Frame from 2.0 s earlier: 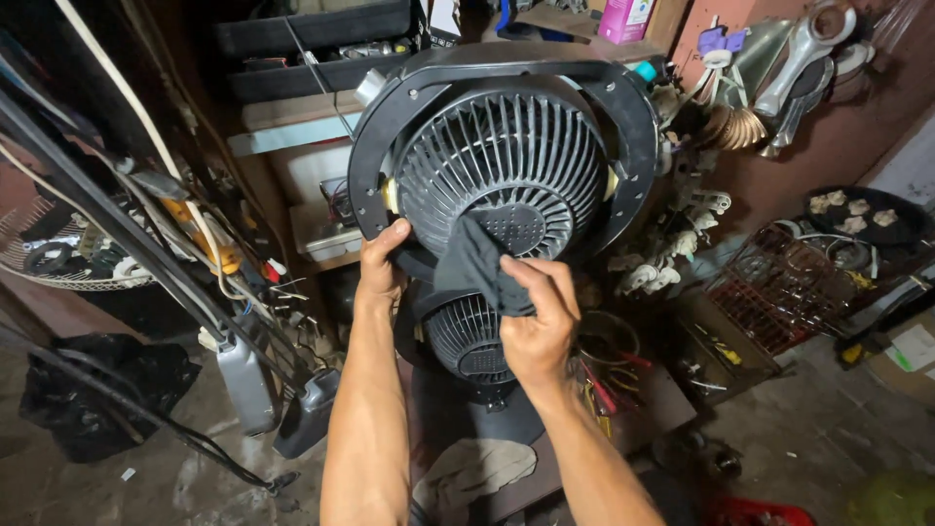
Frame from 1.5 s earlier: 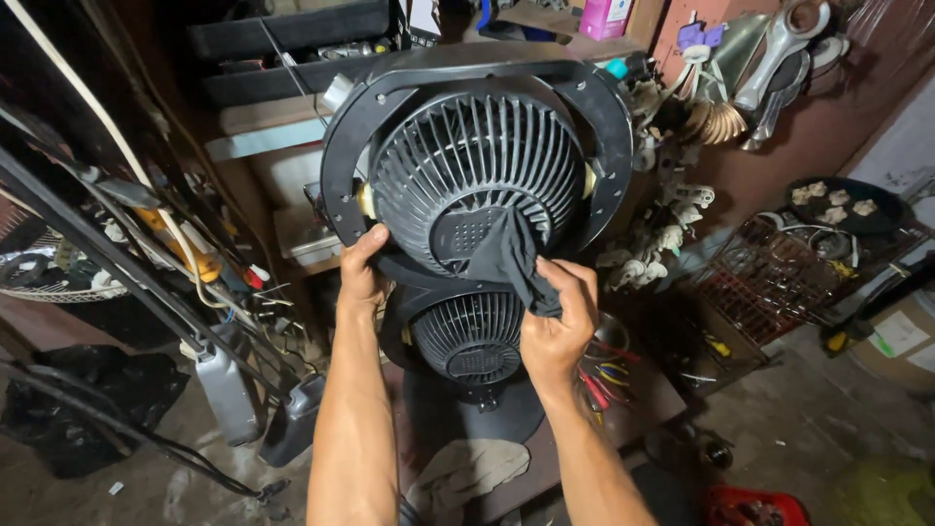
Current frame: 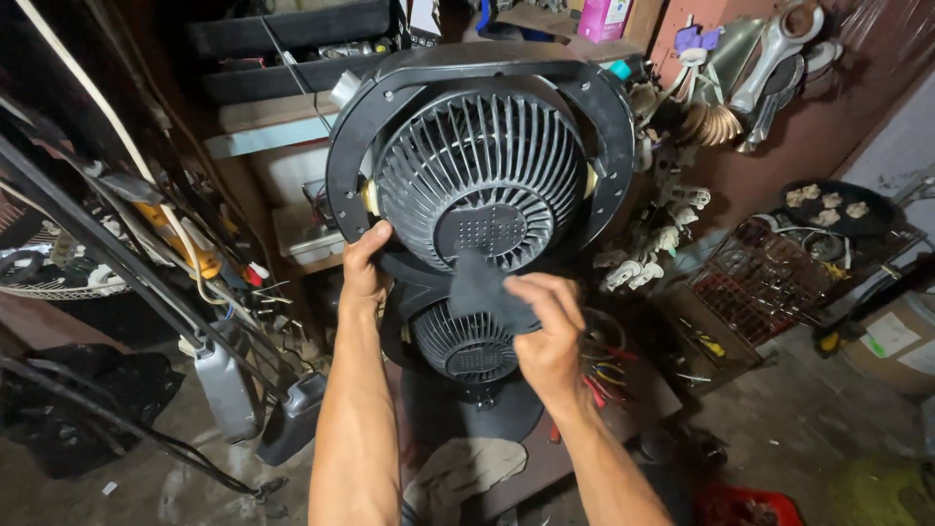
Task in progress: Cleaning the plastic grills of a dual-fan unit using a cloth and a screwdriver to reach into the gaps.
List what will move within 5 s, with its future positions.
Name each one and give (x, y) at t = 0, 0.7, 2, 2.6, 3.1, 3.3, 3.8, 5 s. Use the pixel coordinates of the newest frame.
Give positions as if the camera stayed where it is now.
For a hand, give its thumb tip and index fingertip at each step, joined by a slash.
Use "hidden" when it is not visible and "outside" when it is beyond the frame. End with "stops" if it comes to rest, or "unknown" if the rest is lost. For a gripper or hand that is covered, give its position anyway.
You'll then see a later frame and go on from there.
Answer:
dark grey cloth: (486, 292) (505, 294) (520, 275) (510, 259) (510, 261) (491, 268) (494, 264) (487, 293)
right hand: (528, 306)/(504, 283) (548, 315)/(519, 284) (555, 296)/(540, 277) (541, 272)/(532, 258) (534, 280)/(529, 263) (521, 277)/(509, 264) (522, 278)/(513, 264) (521, 311)/(503, 283)

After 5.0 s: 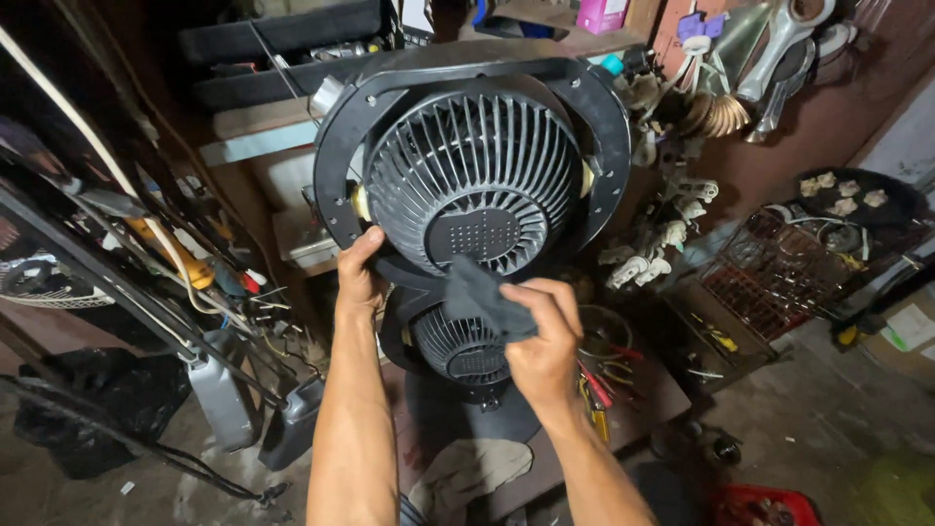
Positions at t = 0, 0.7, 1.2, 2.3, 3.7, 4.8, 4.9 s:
dark grey cloth: (484, 300) (538, 291) (534, 326) (488, 293) (584, 461) (584, 480) (579, 490)
left hand: (380, 238)/(379, 224) (380, 239)/(382, 227) (376, 239)/(389, 227) (374, 236)/(365, 221) (557, 447)/(571, 439) (563, 466)/(571, 459) (562, 463)/(568, 452)
right hand: (519, 317)/(500, 289) (575, 320)/(557, 281) (557, 364)/(559, 324) (508, 324)/(505, 300) (599, 484)/(590, 448) (603, 445)/(587, 445) (592, 451)/(585, 446)

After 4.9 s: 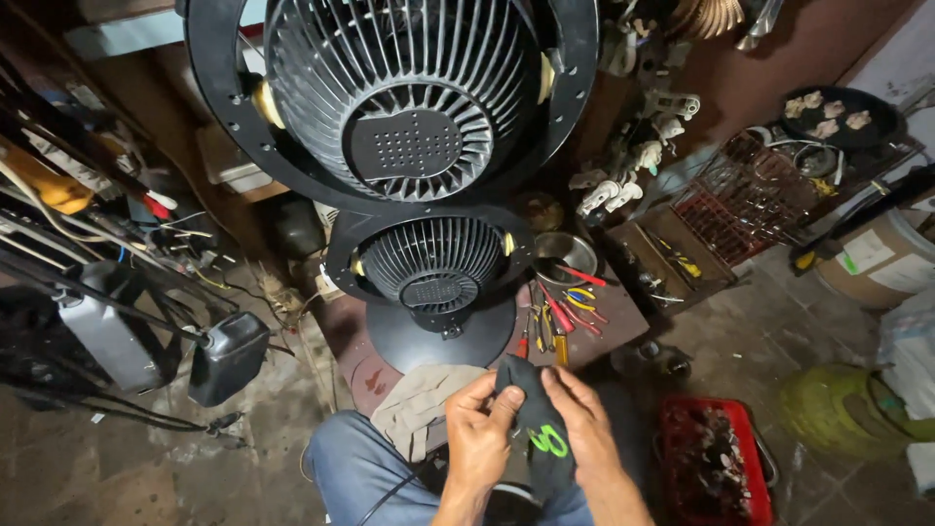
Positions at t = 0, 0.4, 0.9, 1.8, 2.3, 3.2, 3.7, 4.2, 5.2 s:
dark grey cloth: (535, 419) (543, 393) (526, 396) (490, 322) (462, 248) (447, 240) (449, 223) (434, 230) (420, 227)
left hand: (518, 396)/(525, 385) (526, 386)/(517, 375) (521, 397)/(530, 382) (464, 323)/(468, 304) (330, 183)/(282, 128) (341, 182)/(337, 156) (339, 183)/(341, 162) (340, 182)/(336, 153) (341, 181)/(335, 151)
right hand: (551, 381)/(544, 375) (561, 390)/(552, 392) (538, 408)/(543, 375) (494, 349)/(520, 322) (466, 275)/(474, 239) (449, 278)/(461, 235) (442, 240)/(462, 210) (442, 281)/(442, 221) (420, 250)/(424, 221)

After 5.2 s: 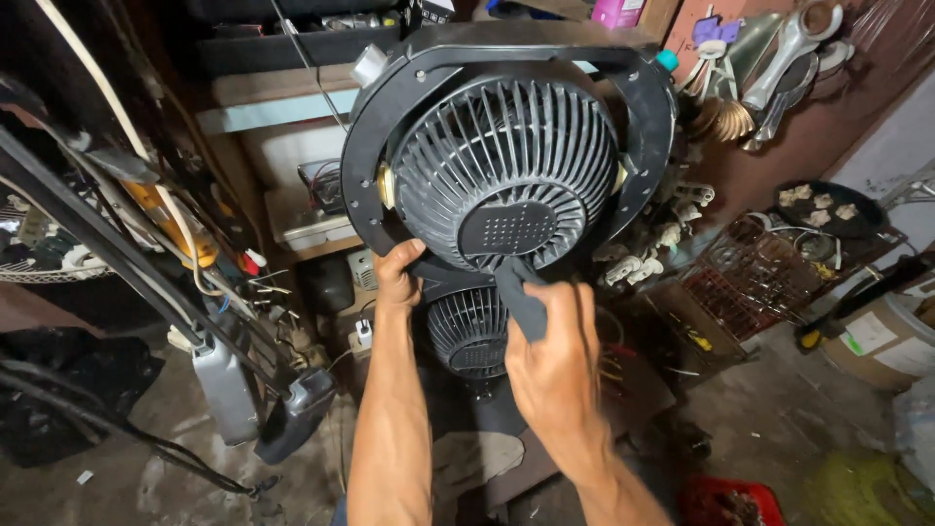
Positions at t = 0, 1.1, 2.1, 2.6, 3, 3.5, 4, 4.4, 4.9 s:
dark grey cloth: (520, 297) (541, 295) (518, 303) (503, 300) (515, 302) (528, 298) (516, 308) (508, 301) (537, 336)
right hand: (517, 316)/(526, 292) (529, 305)/(541, 298) (518, 334)/(529, 306) (500, 326)/(514, 299) (507, 328)/(523, 303) (520, 310)/(532, 302) (509, 332)/(524, 317) (503, 327)/(521, 305) (528, 363)/(545, 352)

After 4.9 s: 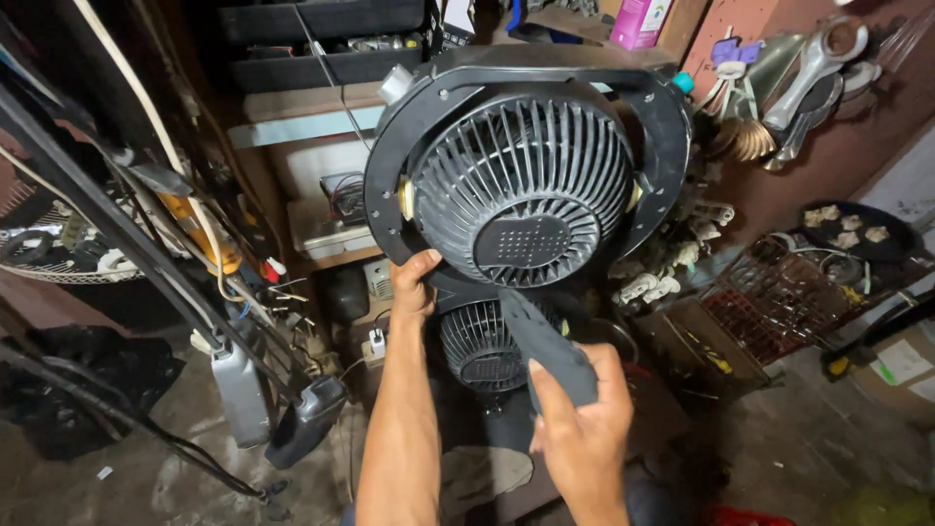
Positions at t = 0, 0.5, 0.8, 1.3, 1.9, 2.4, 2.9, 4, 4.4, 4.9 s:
dark grey cloth: (546, 346) (507, 310) (586, 343) (547, 314) (592, 333) (564, 307) (574, 315) (587, 307) (598, 326) (585, 304)
right hand: (538, 374)/(555, 363) (506, 338)/(516, 317) (579, 371)/(596, 349) (556, 376)/(550, 325) (588, 359)/(602, 337) (565, 339)/(571, 314) (581, 361)/(581, 317) (580, 333)/(597, 322) (596, 366)/(609, 333) (592, 367)/(585, 307)

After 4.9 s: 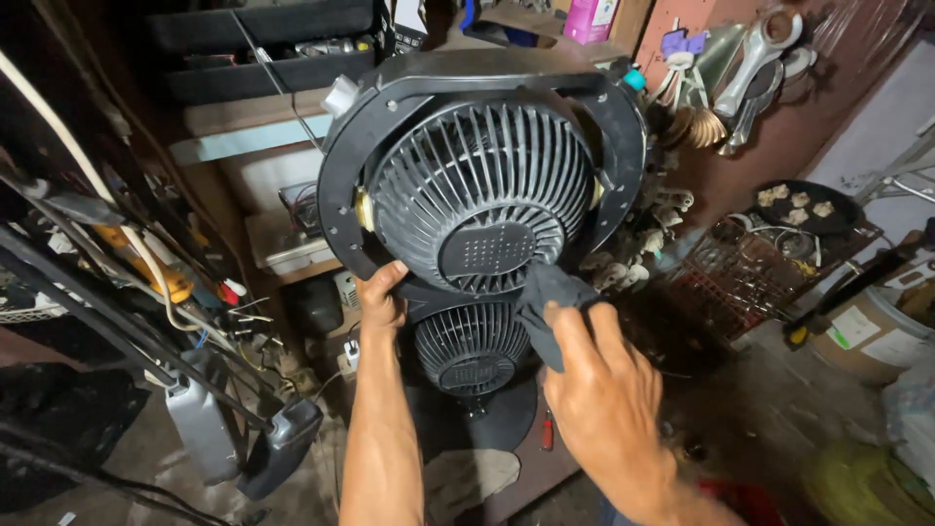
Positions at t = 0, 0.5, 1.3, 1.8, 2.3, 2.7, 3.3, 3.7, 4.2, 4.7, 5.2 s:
dark grey cloth: (551, 307) (583, 329) (606, 333) (539, 272) (543, 281) (582, 321) (540, 284) (572, 340) (561, 333) (519, 308) (527, 346)
right hand: (562, 368)/(551, 309) (590, 370)/(593, 333) (616, 381)/(624, 327) (545, 291)/(562, 277) (554, 298)/(562, 287) (578, 347)/(595, 330) (545, 303)/(561, 298) (565, 360)/(584, 347) (559, 358)/(573, 345) (542, 360)/(528, 310) (531, 382)/(540, 346)

